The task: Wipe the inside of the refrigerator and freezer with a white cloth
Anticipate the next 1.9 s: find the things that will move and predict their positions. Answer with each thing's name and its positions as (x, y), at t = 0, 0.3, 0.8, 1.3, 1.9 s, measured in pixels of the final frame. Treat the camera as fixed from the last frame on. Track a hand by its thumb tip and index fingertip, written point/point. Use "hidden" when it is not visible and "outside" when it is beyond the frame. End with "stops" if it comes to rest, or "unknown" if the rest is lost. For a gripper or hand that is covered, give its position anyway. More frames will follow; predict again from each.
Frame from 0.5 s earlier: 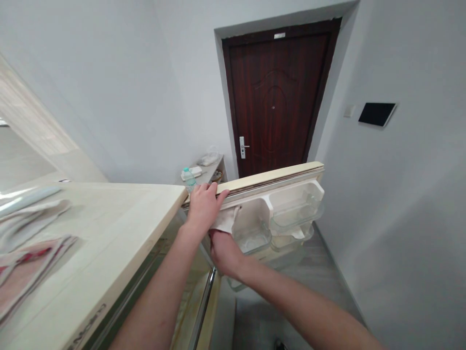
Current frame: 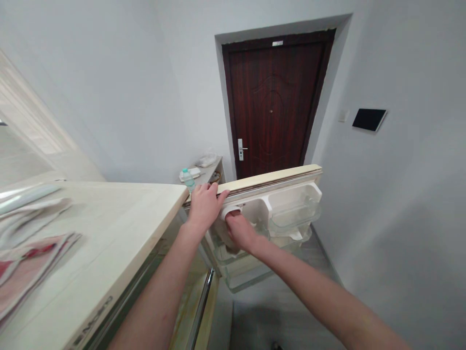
white cloth: (232, 216) (234, 240) (249, 218) (249, 226) (276, 221)
right hand: (230, 228)/(220, 220) (236, 233)/(231, 232) (250, 219)/(244, 211) (256, 226)/(248, 224) (277, 203)/(275, 208)

